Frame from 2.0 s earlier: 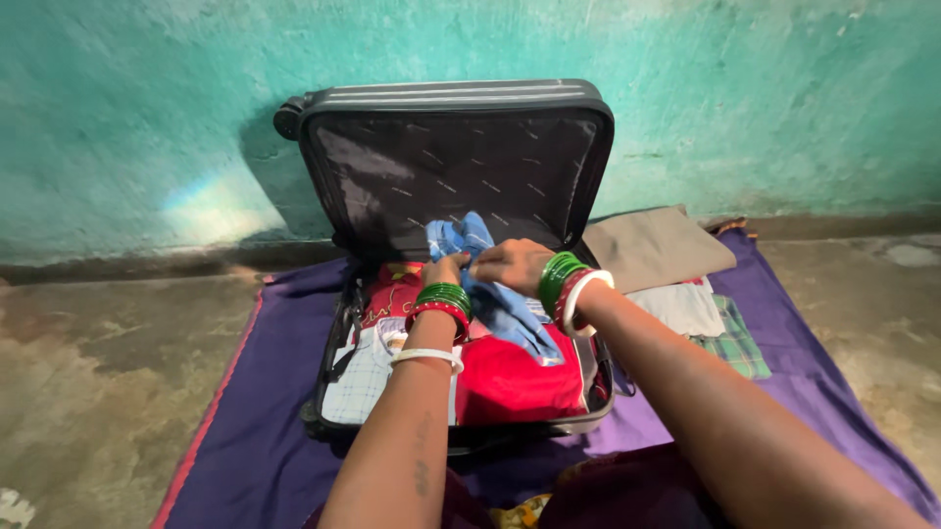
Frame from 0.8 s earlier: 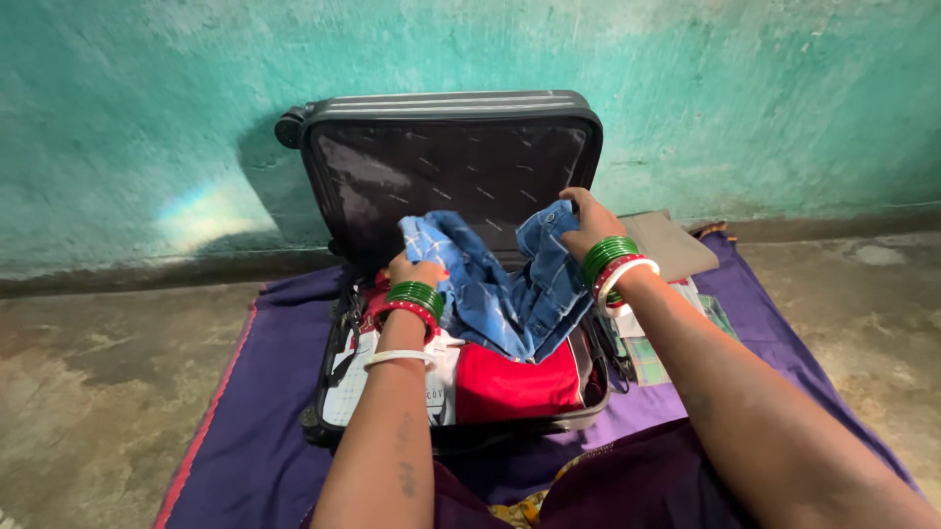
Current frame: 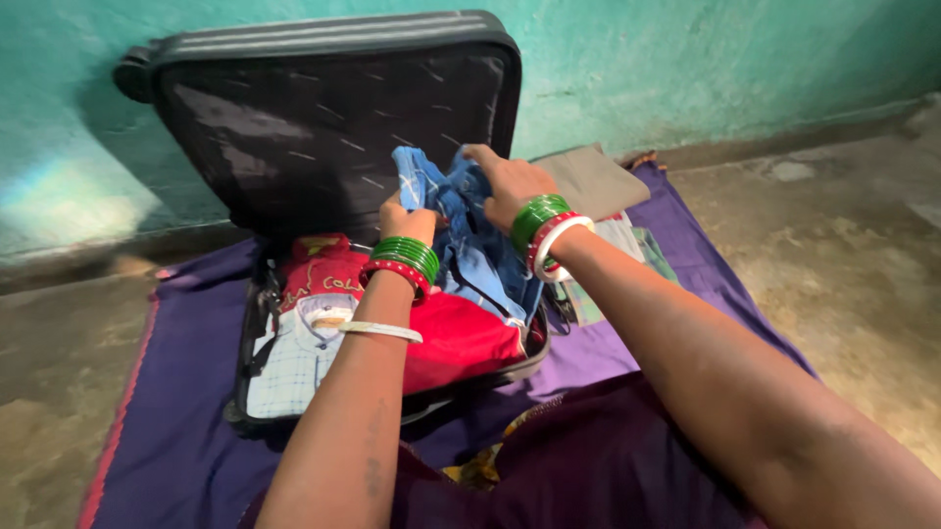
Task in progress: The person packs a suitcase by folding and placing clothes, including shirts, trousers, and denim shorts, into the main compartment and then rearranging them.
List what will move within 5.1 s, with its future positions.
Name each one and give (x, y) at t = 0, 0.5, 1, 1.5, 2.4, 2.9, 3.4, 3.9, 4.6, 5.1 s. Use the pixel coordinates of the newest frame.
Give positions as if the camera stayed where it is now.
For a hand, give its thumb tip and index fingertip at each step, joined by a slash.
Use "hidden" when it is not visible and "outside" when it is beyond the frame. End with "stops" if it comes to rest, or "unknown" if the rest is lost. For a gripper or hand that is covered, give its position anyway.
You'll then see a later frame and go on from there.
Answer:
blue plaid shirt: (470, 240) (468, 236) (452, 242) (436, 231) (442, 229) (450, 220) (451, 224) (445, 230) (444, 221) (442, 228)
left hand: (439, 219)/(437, 194) (456, 194)/(452, 185) (451, 198)/(441, 187) (422, 197)/(417, 183) (421, 202)/(414, 184) (443, 201)/(439, 173) (426, 204)/(426, 169) (419, 202)/(414, 172) (396, 198)/(391, 155) (387, 215)/(381, 174)
right hand: (497, 201)/(469, 151) (483, 206)/(455, 170) (456, 221)/(441, 173) (435, 190)/(427, 159) (439, 176)/(438, 156) (446, 185)/(474, 161) (461, 190)/(469, 158) (444, 199)/(461, 161) (482, 197)/(483, 156) (486, 194)/(482, 152)

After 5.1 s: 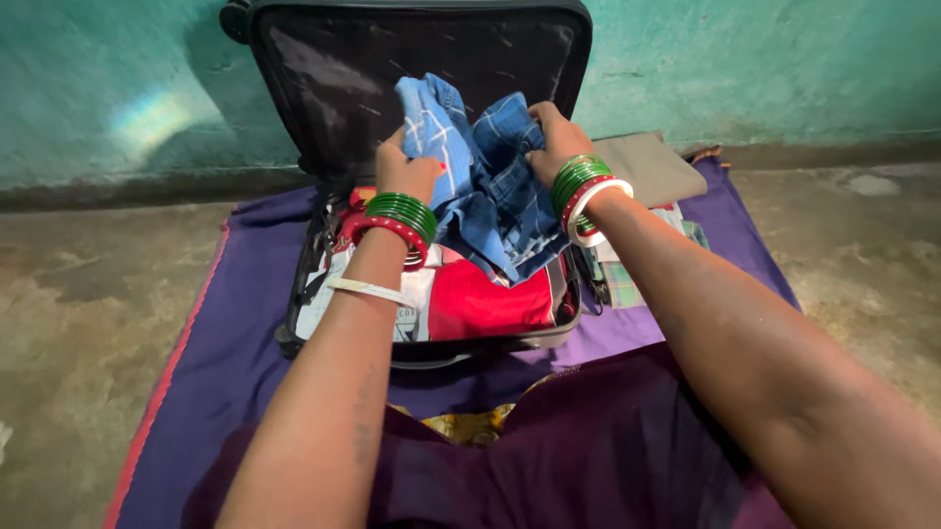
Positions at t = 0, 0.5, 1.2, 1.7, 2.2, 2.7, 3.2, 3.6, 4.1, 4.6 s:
blue plaid shirt: (484, 184) (458, 194) (447, 162) (456, 242) (433, 229) (446, 262) (441, 238) (435, 256) (444, 263) (441, 251)
left hand: (433, 163)/(433, 124) (393, 165)/(392, 125) (383, 117)/(385, 95) (365, 236)/(349, 229) (348, 219)/(346, 211) (368, 259)/(357, 257) (331, 220)/(330, 207) (326, 265)/(316, 252) (397, 242)/(402, 215) (445, 281)/(452, 268)
right hand: (531, 155)/(533, 113) (530, 147)/(532, 103) (519, 132)/(520, 94) (541, 214)/(548, 191) (522, 208)/(522, 183) (517, 243)/(537, 224) (529, 212)/(530, 203) (531, 229)/(542, 218) (531, 252)/(547, 228) (531, 254)/(543, 232)

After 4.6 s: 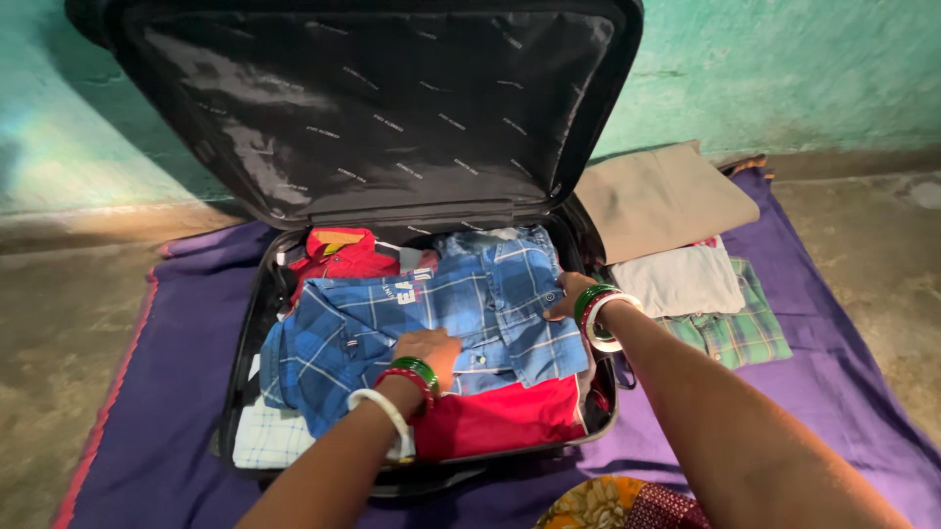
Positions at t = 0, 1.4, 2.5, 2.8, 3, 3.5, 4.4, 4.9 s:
blue plaid shirt: (434, 323) (433, 329) (433, 330) (433, 330) (433, 330) (432, 327) (450, 337) (419, 340)
left hand: (443, 374)/(450, 352) (392, 341)/(395, 336) (381, 349)/(394, 339) (393, 359)/(395, 360) (382, 386)/(394, 369) (438, 390)/(425, 378) (491, 292)/(509, 261) (508, 346)/(477, 291)
right hand: (549, 318)/(560, 283) (556, 322)/(561, 287) (557, 322)/(563, 283) (559, 323)/(561, 283) (566, 324)/(564, 283) (549, 314)/(566, 292) (559, 305)/(554, 265) (550, 313)/(554, 278)

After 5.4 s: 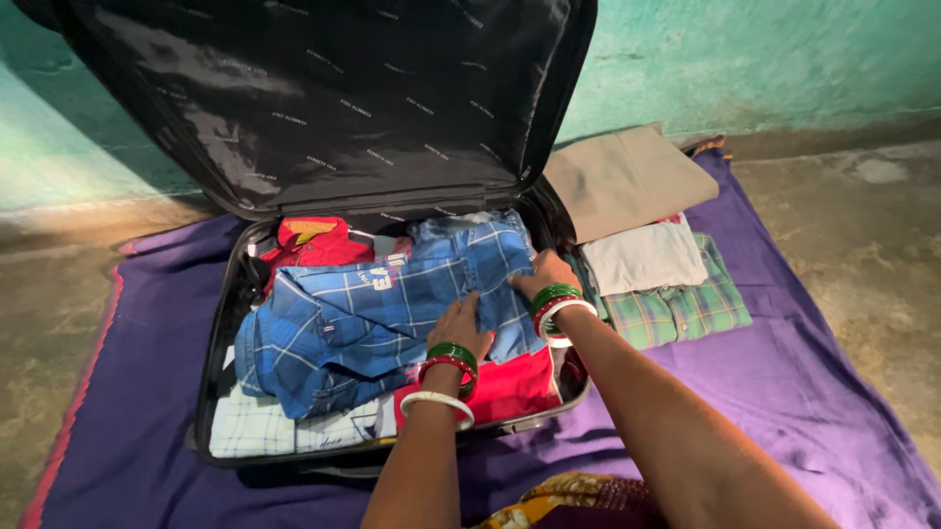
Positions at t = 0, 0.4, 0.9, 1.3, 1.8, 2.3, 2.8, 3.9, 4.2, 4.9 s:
blue plaid shirt: (394, 320) (393, 317) (394, 317) (387, 312) (384, 321) (386, 322) (374, 329) (459, 332) (452, 329) (449, 329)
left hand: (490, 333)/(471, 290) (493, 336)/(477, 291) (480, 313)/(468, 290) (443, 298)/(449, 298) (442, 323)/(439, 318) (429, 317)/(416, 308) (410, 328)/(396, 325) (440, 274)/(426, 240) (429, 237)/(437, 199) (411, 285)/(421, 241)
right hand: (512, 282)/(541, 264) (520, 298)/(534, 258) (525, 291)/(536, 259) (473, 305)/(478, 261) (458, 315)/(443, 294) (476, 302)/(483, 291) (456, 303)/(459, 308) (505, 256)/(489, 221) (472, 256)/(462, 215) (491, 289)/(475, 258)

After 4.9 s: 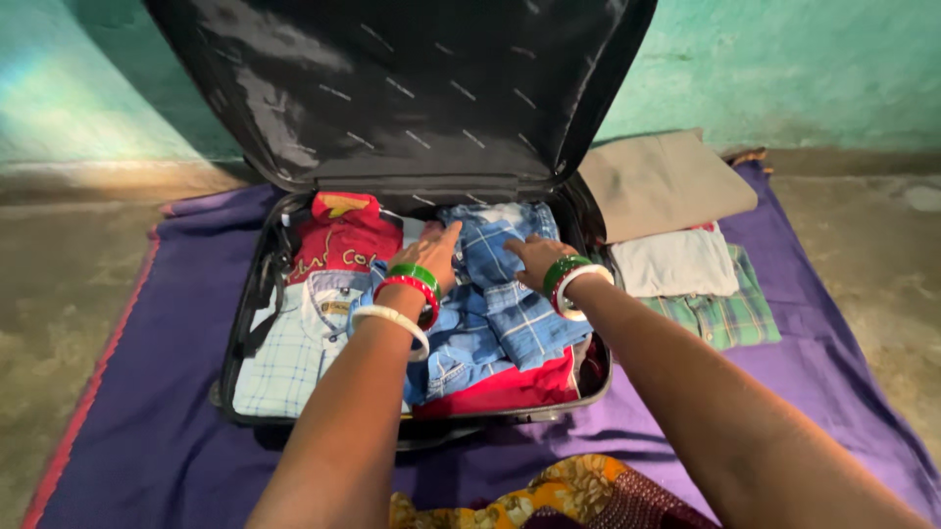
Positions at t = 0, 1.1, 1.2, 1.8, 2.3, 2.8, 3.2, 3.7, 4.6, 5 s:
blue plaid shirt: (473, 312) (466, 308) (469, 306) (473, 303) (488, 304) (490, 248) (509, 281) (505, 274) (475, 287) (469, 276)
left hand: (442, 264)/(456, 222) (376, 303)/(371, 291) (374, 305)/(368, 292) (389, 279)/(374, 269) (403, 301)/(389, 284) (372, 248)/(378, 231) (423, 291)/(403, 284) (445, 269)/(442, 252) (427, 247)/(427, 258) (456, 250)/(453, 246)
right hand: (519, 276)/(506, 245) (512, 254)/(509, 227) (522, 255)/(525, 227) (522, 279)/(539, 270) (539, 279)/(547, 273) (559, 208)/(555, 201) (578, 268)/(588, 254) (537, 255)/(550, 214) (463, 253)/(442, 245) (499, 228)/(483, 227)

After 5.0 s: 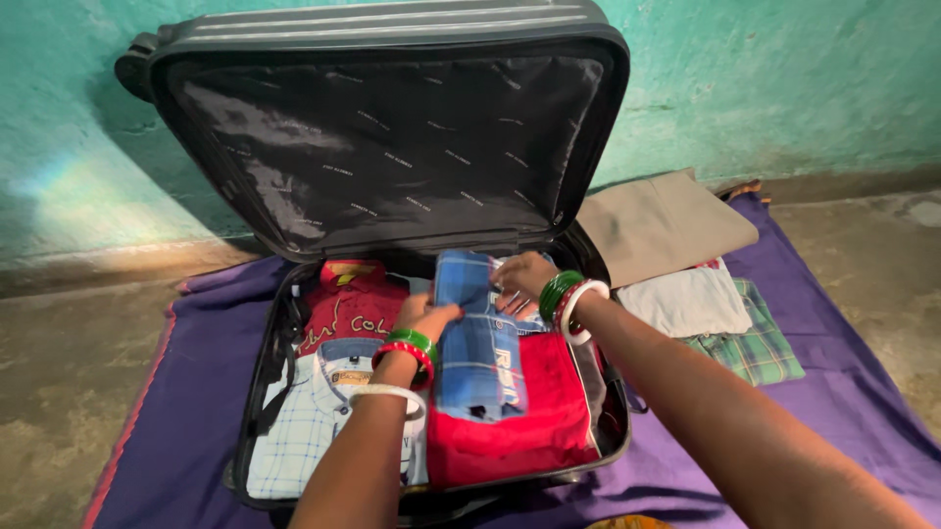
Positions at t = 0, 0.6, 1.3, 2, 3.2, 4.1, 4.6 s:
blue plaid shirt: (476, 334) (501, 314) (516, 328) (514, 317) (518, 332) (535, 304) (582, 313)
left hand: (462, 310)/(459, 304) (553, 396)/(546, 357) (494, 352)/(488, 329) (536, 377)/(530, 365) (495, 342)/(478, 335) (492, 287)/(507, 265) (541, 297)/(547, 266)
right hand: (502, 284)/(487, 284) (566, 279)/(557, 305) (542, 311)/(559, 296) (568, 317)/(570, 297) (552, 311)/(561, 268) (565, 284)/(580, 214) (631, 291)/(609, 276)

